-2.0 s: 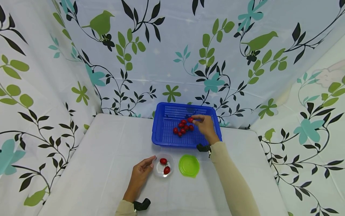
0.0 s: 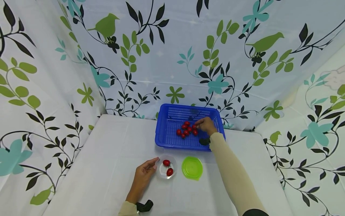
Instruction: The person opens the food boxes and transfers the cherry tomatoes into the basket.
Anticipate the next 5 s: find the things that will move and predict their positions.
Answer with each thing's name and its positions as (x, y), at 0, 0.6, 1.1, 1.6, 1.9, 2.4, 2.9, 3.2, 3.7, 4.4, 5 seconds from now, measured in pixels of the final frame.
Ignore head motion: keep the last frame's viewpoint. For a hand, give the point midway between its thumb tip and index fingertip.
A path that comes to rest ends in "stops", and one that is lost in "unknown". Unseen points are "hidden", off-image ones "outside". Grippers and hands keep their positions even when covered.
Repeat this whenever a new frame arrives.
red cherry tomato: (167, 163) (167, 163) (167, 163) (167, 163) (167, 163) (167, 163) (167, 163) (167, 163) (163, 165) stops
right hand: (194, 126) (194, 120) (189, 122) (183, 133) (179, 139) (170, 151) (164, 158) (162, 161) (160, 163) (157, 166) (157, 165)

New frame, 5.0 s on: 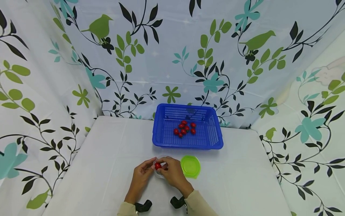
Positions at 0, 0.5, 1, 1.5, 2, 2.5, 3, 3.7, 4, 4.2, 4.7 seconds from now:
red cherry tomato: (158, 166) (160, 162) (164, 155) (171, 146) (177, 137) (181, 132) (184, 128) (188, 125) (188, 125) (188, 126) (187, 128)
right hand: (154, 165) (157, 161) (161, 155) (167, 145) (174, 137) (179, 131) (182, 127) (185, 124) (186, 124) (186, 126) (186, 128)

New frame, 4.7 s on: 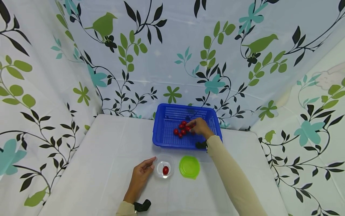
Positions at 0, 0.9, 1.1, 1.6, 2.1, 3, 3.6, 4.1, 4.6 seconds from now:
right hand: (186, 129) (186, 131) (186, 131) (182, 125) (174, 132) (163, 157) (162, 164) (159, 166) (157, 167)

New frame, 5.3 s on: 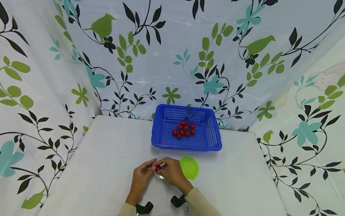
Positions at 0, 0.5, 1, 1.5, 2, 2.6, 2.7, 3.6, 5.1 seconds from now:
red cherry tomato: (158, 169) (158, 168) (161, 164) (165, 155) (166, 153) (175, 140) (178, 136) (192, 125) (190, 128)
right hand: (153, 168) (153, 167) (158, 164) (162, 155) (163, 153) (172, 140) (176, 136) (190, 125) (187, 128)

